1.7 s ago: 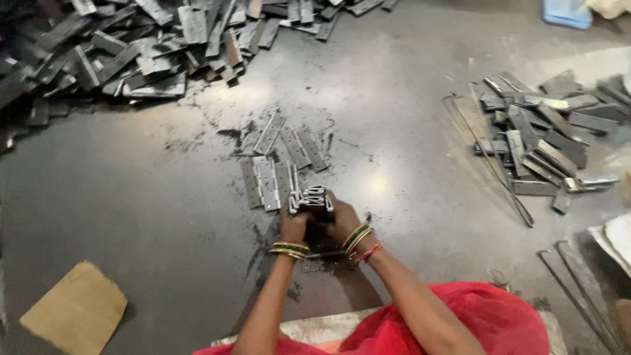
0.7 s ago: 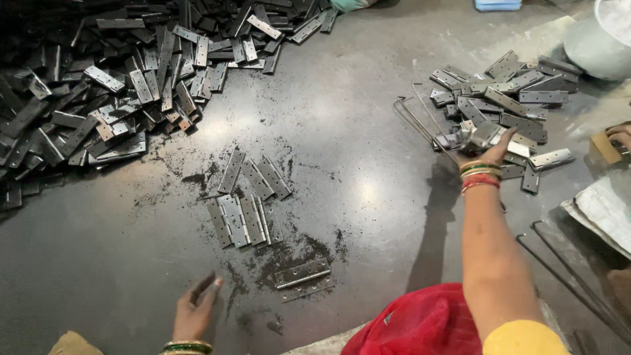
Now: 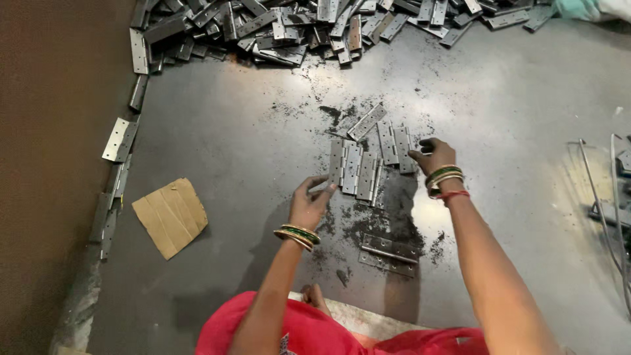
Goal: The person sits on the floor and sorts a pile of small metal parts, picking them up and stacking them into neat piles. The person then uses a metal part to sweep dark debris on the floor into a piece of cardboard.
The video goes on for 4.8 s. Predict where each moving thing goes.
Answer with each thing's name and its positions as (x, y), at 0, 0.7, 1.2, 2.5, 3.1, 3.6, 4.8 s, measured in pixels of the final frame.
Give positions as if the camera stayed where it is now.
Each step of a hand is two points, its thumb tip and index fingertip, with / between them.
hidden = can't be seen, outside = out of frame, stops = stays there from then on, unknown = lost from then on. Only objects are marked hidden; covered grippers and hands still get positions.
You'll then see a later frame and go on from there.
bunch of metal hinges: (370, 161) (363, 165) (365, 162) (367, 170) (366, 166) (364, 163) (386, 187)
left hand: (333, 186)/(327, 179) (336, 182)/(329, 177) (339, 188)/(333, 181) (352, 183)/(338, 176) (347, 159)/(328, 152) (355, 173)/(346, 167) (370, 201)/(377, 178)
right hand: (408, 152)/(423, 143) (393, 141)/(405, 139) (382, 151)/(402, 148) (379, 168)/(396, 171) (362, 180)/(394, 167) (367, 179)/(384, 174) (390, 197)/(390, 178)

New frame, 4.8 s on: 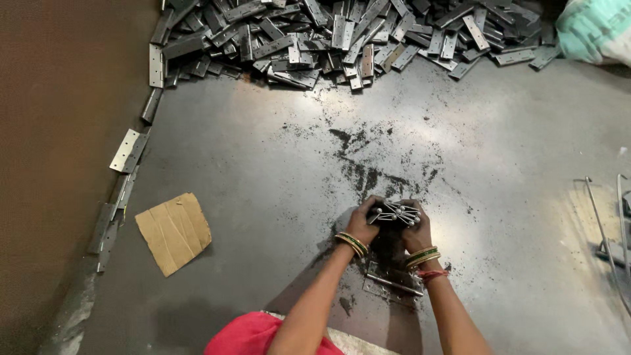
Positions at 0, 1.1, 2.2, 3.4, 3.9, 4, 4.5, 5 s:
bunch of metal hinges: (393, 214) (416, 219) hidden hidden hidden hidden hidden hidden
single steel hinge: (392, 283) (392, 283) (392, 283) (398, 246) (407, 233) (417, 236) (438, 241) (433, 245)
left hand: (376, 227)/(385, 205) (443, 245)/(402, 209) (334, 216)/(325, 201) (310, 208)/(303, 200) (313, 210)/(306, 202) (316, 211)/(308, 203) (325, 212)/(318, 204) (329, 213)/(322, 204)
right hand: (396, 224)/(398, 205) (432, 231)/(416, 217) (560, 233)/(560, 228) (415, 251)/(417, 236) (426, 236)/(424, 219) (433, 239)/(434, 217) (458, 243)/(462, 236) (446, 249)/(450, 247)

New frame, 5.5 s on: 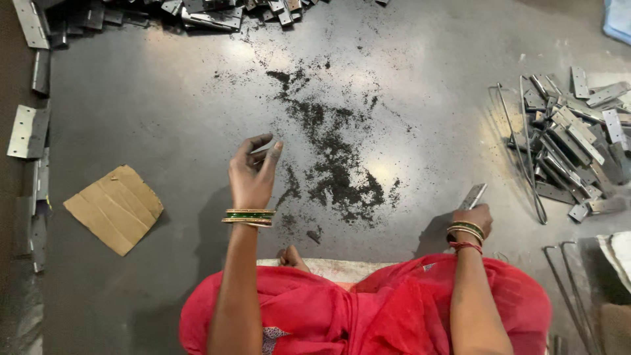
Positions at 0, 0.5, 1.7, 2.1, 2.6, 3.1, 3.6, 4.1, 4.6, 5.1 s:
single steel hinge: (474, 198) (389, 133) (367, 43) (395, 16) (283, 74) (276, 21) (245, 47) (296, 30) (255, 44) (250, 116)
left hand: (280, 143)/(269, 134) (275, 141)/(264, 134) (256, 142)/(253, 141) (245, 140)/(243, 141) (240, 138)/(241, 138) (226, 137)/(228, 137) (219, 137)/(223, 136) (219, 133)/(221, 133) (207, 133)/(210, 133) (200, 130)/(205, 129)
right hand: (464, 209)/(473, 209) (387, 151)/(393, 149) (376, 54)/(376, 56) (402, 36)/(402, 29) (300, 78)/(297, 69) (288, 39)/(287, 39) (263, 47)/(257, 44) (305, 47)/(307, 37) (275, 59)/(269, 53) (272, 103)/(250, 103)

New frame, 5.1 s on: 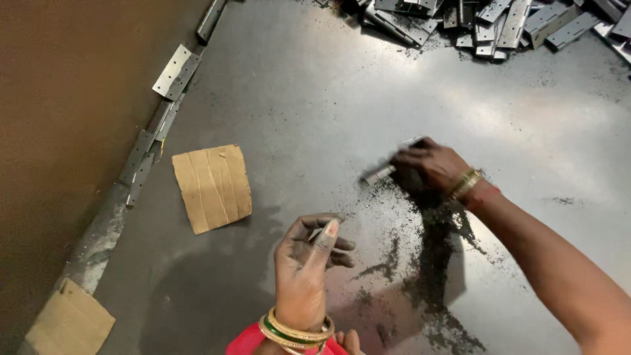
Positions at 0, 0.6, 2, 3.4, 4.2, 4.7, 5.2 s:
single steel hinge: (382, 174) (462, 129) (608, 303) (454, 290) (382, 299) (337, 310) (334, 254)
left hand: (332, 228)/(337, 223) (340, 242)/(341, 238) (326, 246)/(326, 243) (295, 245)/(300, 243) (295, 232)/(299, 229) (313, 237)/(316, 239) (181, 196)/(174, 200)
right hand: (414, 168)/(390, 158) (475, 147)/(473, 135) (597, 318)/(603, 308) (435, 306)/(460, 306) (410, 322)/(400, 297) (370, 333)/(356, 309) (349, 272)/(346, 255)

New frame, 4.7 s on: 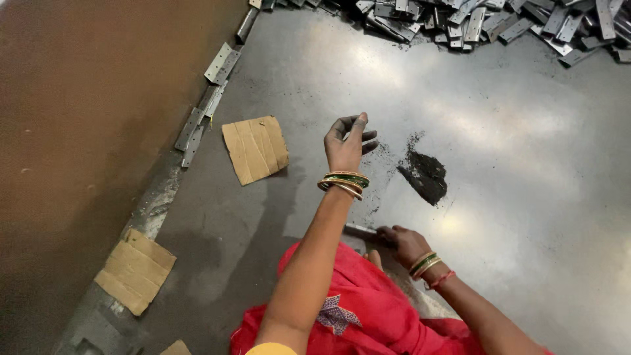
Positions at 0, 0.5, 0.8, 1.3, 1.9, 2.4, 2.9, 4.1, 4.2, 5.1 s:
single steel hinge: (365, 234) (358, 182) (345, 161) (371, 157) (406, 132) (429, 216) (448, 164) (417, 146) (417, 144) (437, 170)
square brown cardboard piece: (255, 149) (255, 149) (258, 144) (267, 127) (273, 155) (313, 161) (318, 165) (396, 156) (395, 155) (396, 162)
left hand: (363, 113)/(363, 120) (238, 140)/(230, 146) (263, 151)/(228, 154) (264, 146)/(254, 143) (282, 175)/(269, 175) (305, 181)/(290, 143) (310, 170)/(298, 145) (390, 161)/(382, 156) (389, 162)/(380, 156) (383, 163)/(378, 157)
right hand: (395, 247)/(380, 230) (374, 194)/(370, 181) (357, 175)/(359, 165) (377, 170)/(380, 162) (408, 145)/(418, 144) (464, 226)/(451, 214) (464, 180)/(460, 169) (415, 168)/(418, 164) (418, 164)/(423, 159) (459, 191)/(452, 170)

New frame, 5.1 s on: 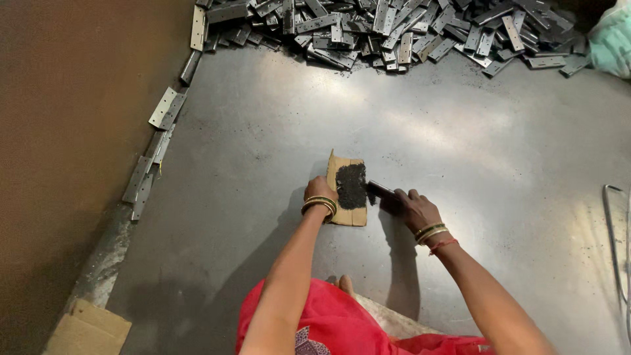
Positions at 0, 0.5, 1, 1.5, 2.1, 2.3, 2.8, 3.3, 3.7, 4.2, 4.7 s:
single steel hinge: (383, 193) (384, 195) (408, 181) (359, 181) (372, 192) (399, 194) (396, 193) (420, 217) (421, 234) hidden hidden
square brown cardboard piece: (346, 190) (347, 190) (348, 188) (347, 187) (347, 187) (347, 185) (340, 179) (302, 127) (272, 102) (231, 97) outside
left hand: (333, 192)/(328, 187) (332, 193)/(327, 187) (334, 190)/(331, 186) (336, 190)/(329, 187) (336, 190)/(330, 186) (335, 189)/(331, 186) (333, 183)/(314, 178) (294, 139)/(285, 143) (269, 116)/(264, 111) (238, 150)/(221, 142) (177, 282)/(134, 292)
right hand: (407, 210)/(397, 191) (410, 204)/(394, 189) (407, 194)/(414, 184) (363, 198)/(367, 188) (391, 208)/(386, 192) (398, 211)/(403, 199) (389, 209)/(396, 197) (397, 216)/(405, 210) (347, 183)/(343, 172) (271, 129)/(278, 116) outside

